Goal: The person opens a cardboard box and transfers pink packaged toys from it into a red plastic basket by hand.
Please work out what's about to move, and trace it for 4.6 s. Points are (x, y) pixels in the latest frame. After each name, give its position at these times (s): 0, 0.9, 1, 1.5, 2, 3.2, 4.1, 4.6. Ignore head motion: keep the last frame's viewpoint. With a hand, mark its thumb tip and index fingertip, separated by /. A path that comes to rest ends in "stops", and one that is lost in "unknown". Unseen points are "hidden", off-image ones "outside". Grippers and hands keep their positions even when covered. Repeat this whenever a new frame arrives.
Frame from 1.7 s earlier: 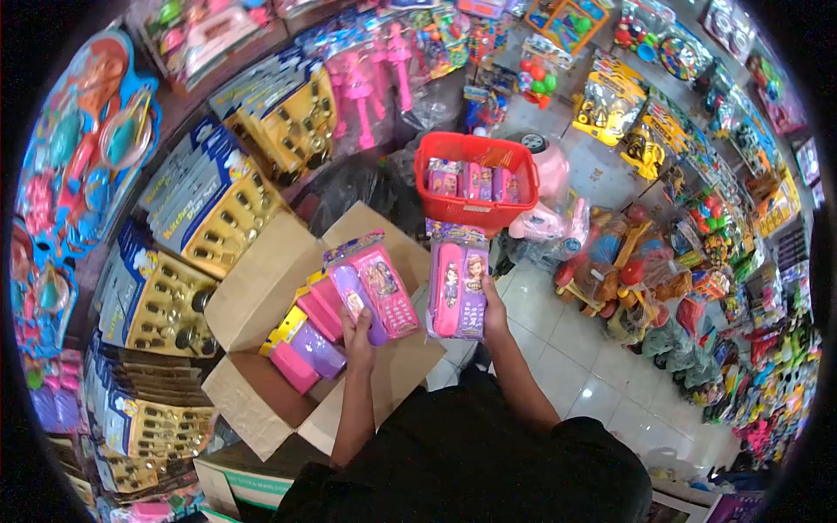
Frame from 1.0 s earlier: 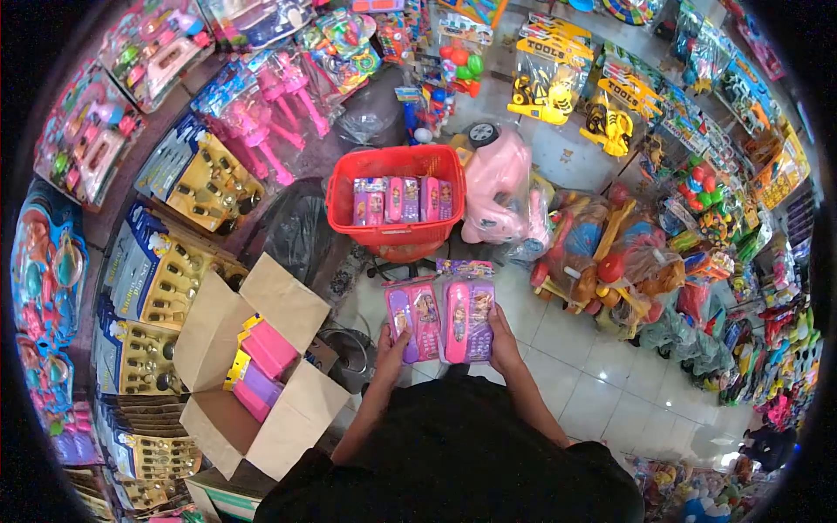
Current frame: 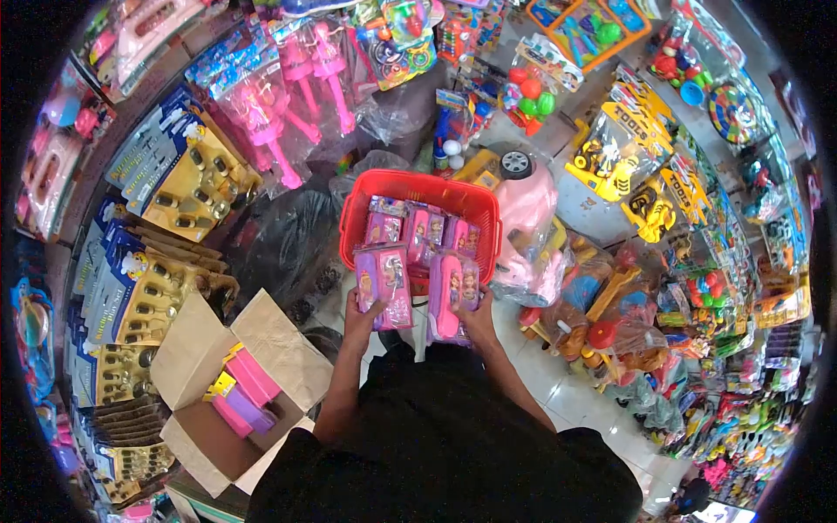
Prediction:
pink packaged toy phones: (385, 288) (388, 225) (387, 228) (376, 221) hidden hidden hidden hidden
purple packaged toy phones: (454, 298) (453, 229) (453, 230) (411, 220) (382, 219) (383, 230) (377, 217) (385, 213)
left hand: (383, 300)/(369, 288) (387, 231)/(365, 217) (385, 239)/(364, 225) (380, 234)/(363, 221) (389, 237)/(370, 214) (396, 234)/(346, 230) (390, 238)/(373, 211) (398, 240)/(378, 211)
right hand: (449, 304)/(473, 286) (459, 224)/(464, 218) (460, 222)/(464, 217) (416, 206)/(428, 201) (391, 224)/(402, 210) (389, 215)/(386, 231) (380, 224)/(395, 209) (394, 225)/(400, 214)

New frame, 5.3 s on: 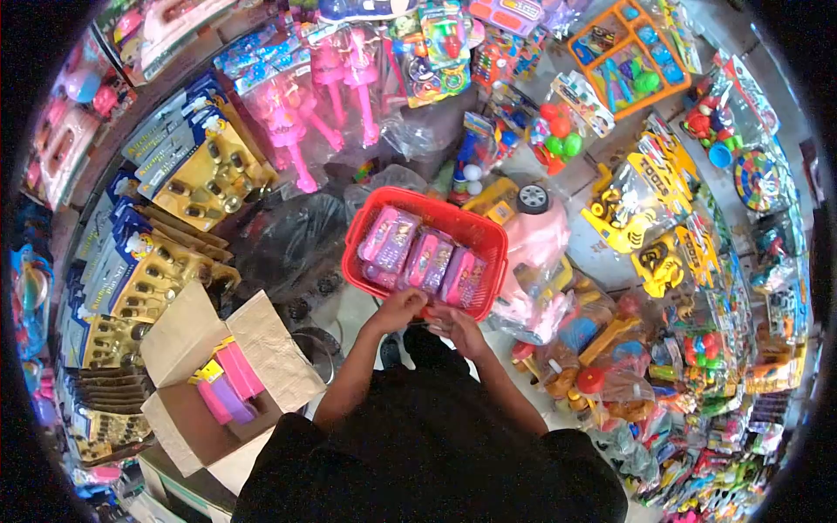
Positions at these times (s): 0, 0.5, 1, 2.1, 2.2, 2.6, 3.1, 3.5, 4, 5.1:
pink packaged toy phones: hidden hidden hidden (254, 354) (254, 354) (254, 354) (254, 354) (250, 350) (255, 351) (212, 429)
left hand: (424, 301)/(425, 298) (421, 395)/(415, 393) (417, 431)/(409, 430) (341, 492)/(346, 490) (332, 495)/(337, 492) (274, 509)/(281, 505) (212, 439)/(212, 436) (222, 428)/(221, 426) (220, 422)/(220, 420) (186, 444)/(190, 431)
right hand: (453, 311)/(434, 306) (463, 373)/(458, 369) (482, 425)/(480, 421) (391, 450)/(386, 441) (375, 452)/(377, 444) (310, 498)/(313, 494) (228, 417)/(230, 412) (237, 382)/(249, 353) (248, 387)/(257, 354) (230, 389)/(238, 357)

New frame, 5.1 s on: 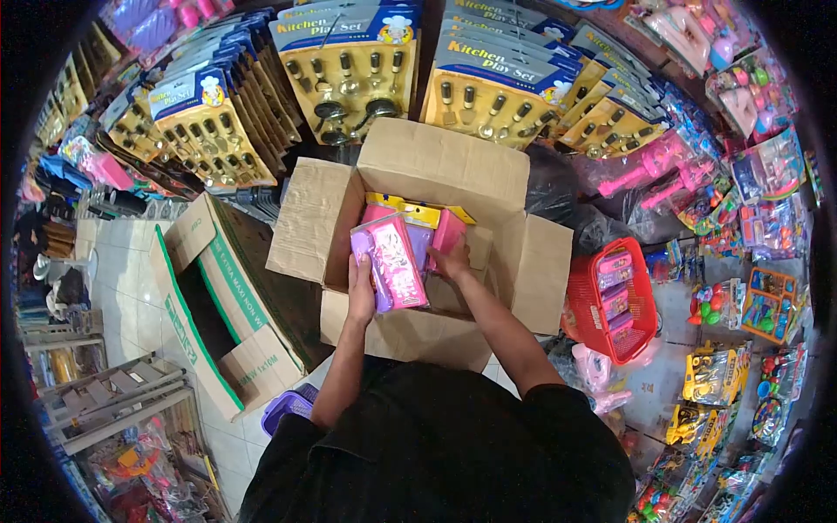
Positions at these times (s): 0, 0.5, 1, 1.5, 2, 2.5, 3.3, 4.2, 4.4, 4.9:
pink packaged toy phones: (390, 264) (392, 260) (434, 289) (502, 342) (578, 406) (598, 376) (615, 281) (626, 287) (636, 306) (640, 326)
pink packaged toy phones: (449, 234) (465, 256) (499, 312) (522, 358) (583, 420) (609, 394) (629, 314) (618, 302) stops
left hand: (361, 254)/(366, 245) (366, 253)/(371, 245) (425, 286)/(420, 267) (519, 357)/(512, 324) (594, 417)/(592, 395) (618, 382)/(610, 362) (625, 279)/(620, 264) (637, 286)/(630, 271) (647, 304)/(640, 286) (644, 331)/(643, 315)
right hand: (430, 248)/(463, 232) (473, 268)/(474, 254) (515, 321)/(517, 298) (539, 368)/(538, 349) (599, 427)/(604, 413) (622, 406)/(628, 390) (639, 327)/(640, 322) (627, 314)/(631, 311) (650, 324)/(653, 318) (634, 332)/(648, 330)

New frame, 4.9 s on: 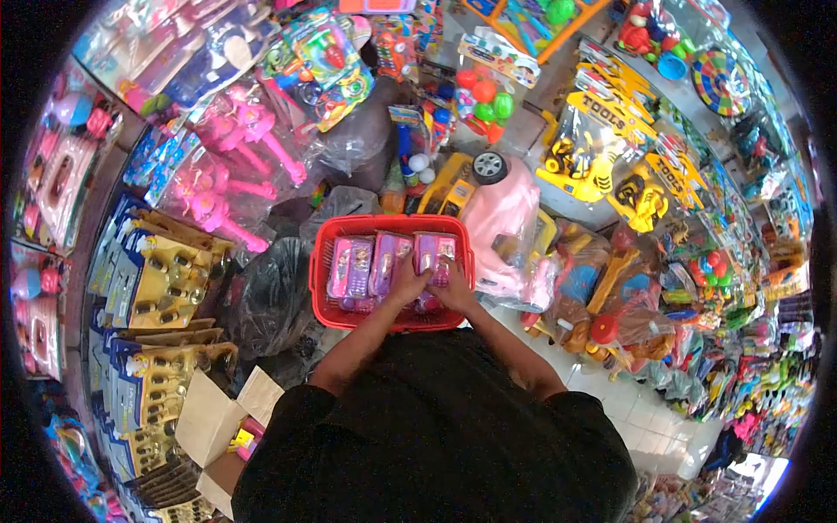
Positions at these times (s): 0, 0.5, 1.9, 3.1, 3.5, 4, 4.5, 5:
bunch of pink and purple toy phones: (247, 437) (247, 437) (247, 437) (247, 437) (247, 437) (247, 437) (270, 446) (251, 486)
left hand: (434, 271)/(419, 254) (414, 295)/(397, 270) (421, 424)/(415, 425) (435, 490)/(438, 487) outside (255, 497)/(246, 496) (251, 500)/(245, 500) (251, 495)/(239, 492)
right hand: (427, 287)/(443, 254) (423, 291)/(438, 256) (450, 386)/(449, 377) (411, 481)/(405, 466) outside (257, 473)/(259, 456) (279, 458)/(279, 443) (271, 502)/(259, 487)

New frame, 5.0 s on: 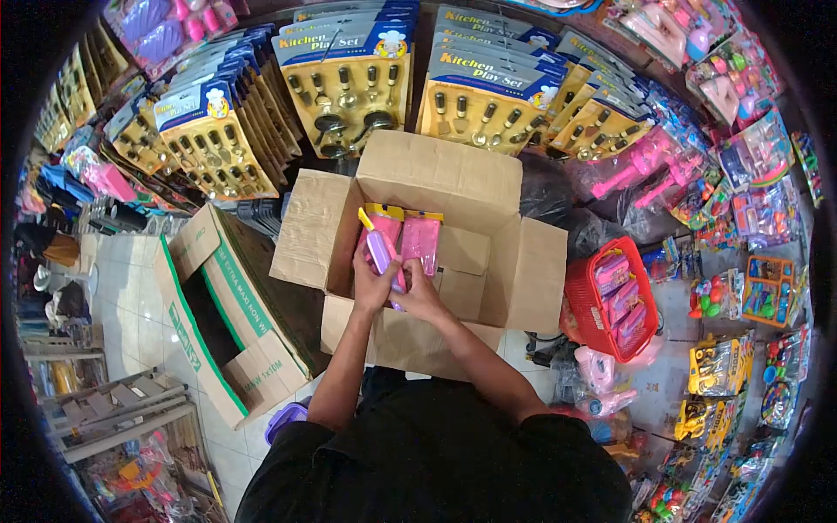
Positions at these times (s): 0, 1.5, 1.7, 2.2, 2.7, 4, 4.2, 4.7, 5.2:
bunch of pink and purple toy phones: (383, 254) (386, 251) (374, 254) (348, 273) (354, 307) (487, 344) (538, 390) (591, 442) (607, 412)
left hand: (395, 261)/(370, 239) (370, 252)/(362, 242) (371, 261)/(352, 244) (332, 289)/(322, 270) (339, 321)/(326, 303) (479, 346)/(458, 316) (525, 382)/(514, 352) (585, 436)/(583, 404) (603, 397)/(599, 377)
right hand: (389, 290)/(402, 267) (409, 272)/(432, 252) (391, 284)/(411, 257) (404, 239)/(409, 234) (382, 246)/(383, 247) (506, 385)/(538, 348) (557, 428)/(582, 392) (590, 467)/(618, 443) (611, 439)/(627, 418)

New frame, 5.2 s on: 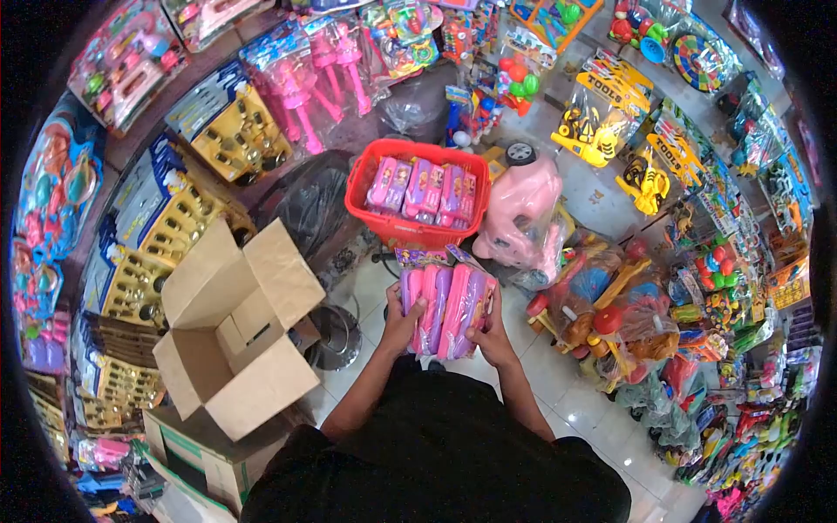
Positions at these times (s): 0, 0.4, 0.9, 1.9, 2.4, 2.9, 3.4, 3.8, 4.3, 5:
bunch of pink and purple toy phones: (445, 307) (415, 221) (403, 188) (407, 167) (414, 164) (420, 170) (420, 172) (423, 175) (426, 177) (426, 190)
left hand: (423, 299)/(407, 284) (394, 219)/(382, 210) (382, 189)/(377, 188) (384, 167)/(370, 154) (410, 172)/(396, 154) (411, 173)/(397, 159) (409, 171)/(393, 160) (410, 174)/(394, 162) (401, 177)/(383, 155) (356, 166)/(354, 175)
right hand: (465, 332)/(495, 282) (427, 232)/(465, 193) (416, 191)/(451, 167) (414, 166)/(449, 143) (427, 171)/(462, 147) (442, 185)/(479, 162) (443, 188)/(472, 167) (449, 193)/(475, 171) (451, 193)/(479, 172) (487, 186)/(486, 197)

